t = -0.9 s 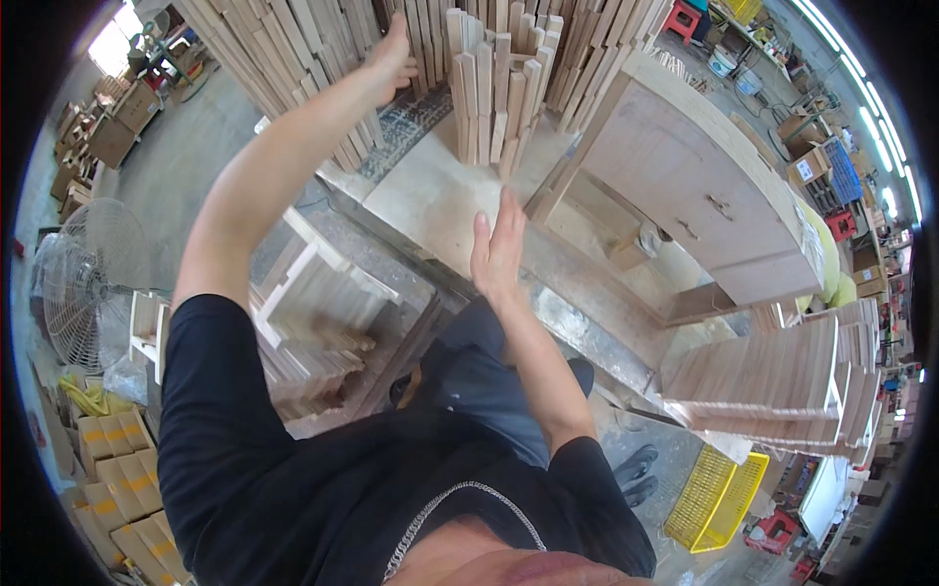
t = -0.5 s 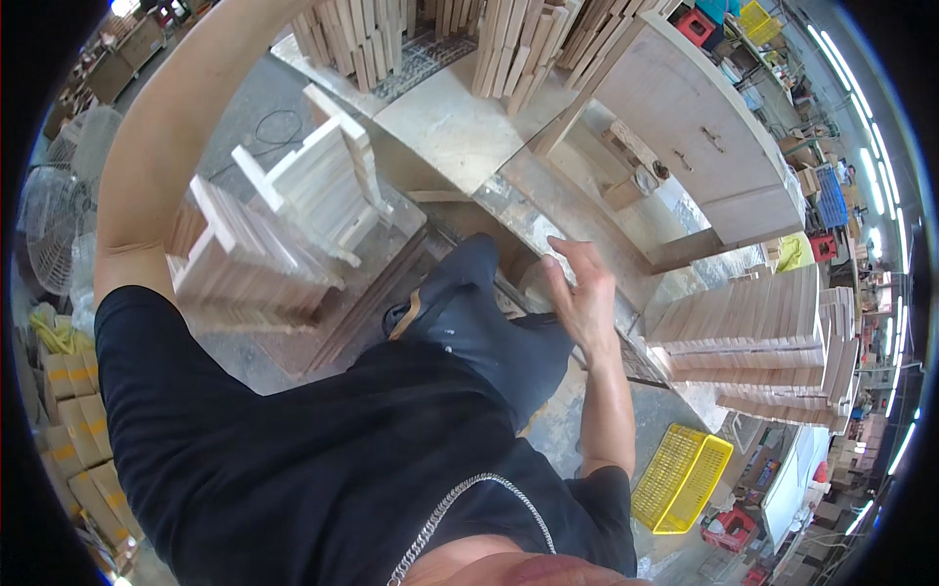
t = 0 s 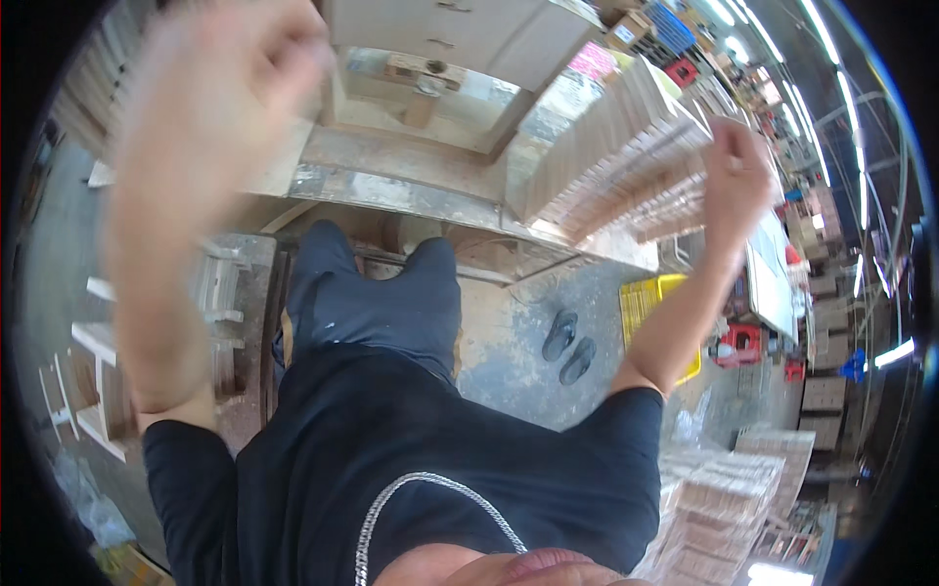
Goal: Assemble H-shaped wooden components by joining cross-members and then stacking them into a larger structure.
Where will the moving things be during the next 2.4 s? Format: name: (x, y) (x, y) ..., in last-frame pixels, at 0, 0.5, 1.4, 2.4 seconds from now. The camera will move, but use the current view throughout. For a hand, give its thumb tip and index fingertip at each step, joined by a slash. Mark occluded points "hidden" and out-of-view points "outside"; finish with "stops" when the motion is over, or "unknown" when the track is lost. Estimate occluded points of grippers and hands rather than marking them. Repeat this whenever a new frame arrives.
H-shaped wooden piece: (121, 283) (118, 296) (272, 211) (392, 200)
pale wooden cross-member: hidden (697, 106) (349, 173) (387, 193)
left hand: (279, 69)/(270, 54) (121, 300)/(103, 293) (242, 261)/(223, 245) (377, 205)/(375, 219)
right hand: (694, 123)/(694, 109) (696, 122)/(692, 104) (395, 225)/(396, 220) (397, 206)/(397, 209)

